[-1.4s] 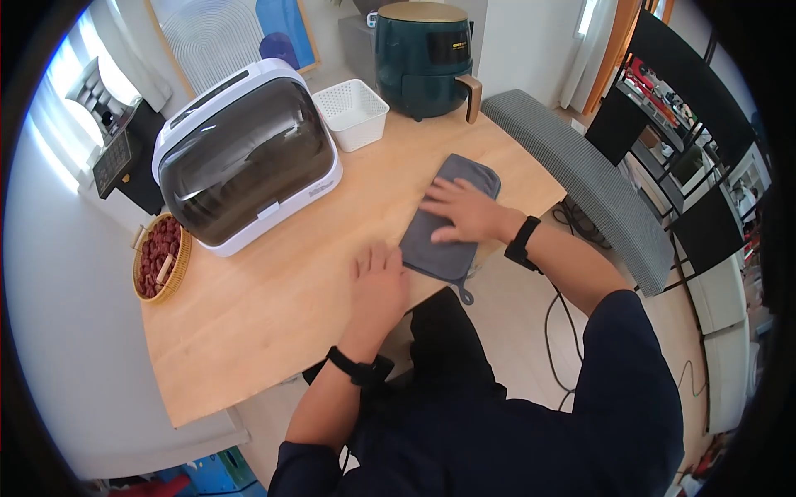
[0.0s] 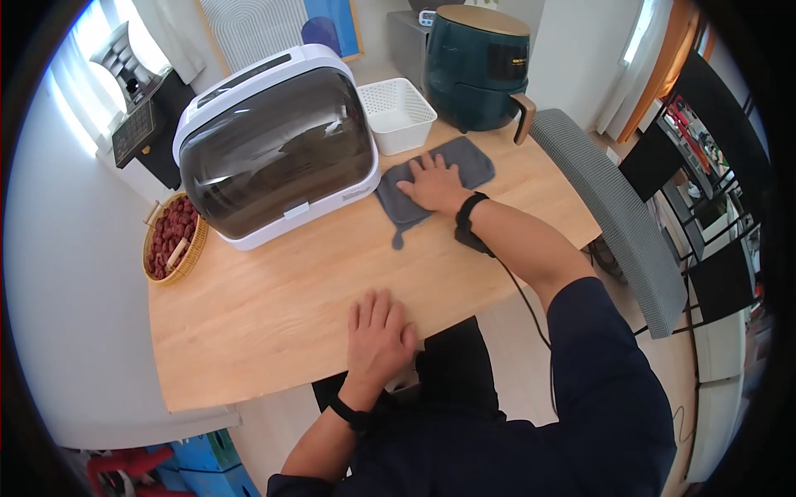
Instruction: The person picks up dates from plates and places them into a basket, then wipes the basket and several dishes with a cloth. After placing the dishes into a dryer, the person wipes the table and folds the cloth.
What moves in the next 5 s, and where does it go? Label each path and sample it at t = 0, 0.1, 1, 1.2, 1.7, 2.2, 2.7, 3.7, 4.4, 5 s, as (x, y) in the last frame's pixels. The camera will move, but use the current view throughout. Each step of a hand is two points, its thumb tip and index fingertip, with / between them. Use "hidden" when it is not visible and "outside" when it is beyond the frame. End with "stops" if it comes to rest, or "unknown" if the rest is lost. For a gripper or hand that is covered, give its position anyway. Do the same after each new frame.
gray cloth: (434, 181) (426, 184) (508, 237) (446, 276) (364, 325) (317, 351) (318, 348) (326, 339) (327, 329) (324, 308)
left hand: (407, 327)/(397, 304) (407, 328)/(399, 304) (399, 325)/(391, 304) (389, 317)/(382, 296) (335, 359)/(322, 335) (288, 388)/(273, 366) (262, 373)/(259, 363) (300, 402)/(298, 392) (256, 292)/(243, 278) (289, 298)/(270, 274)
right hand: (401, 184)/(413, 163) (389, 189)/(398, 169) (482, 228)/(501, 208) (417, 272)/(445, 250) (406, 322)/(410, 289) (366, 351)/(362, 317) (385, 323)/(380, 311) (430, 340)/(419, 333) (411, 350)/(406, 335) (388, 327)/(382, 307)

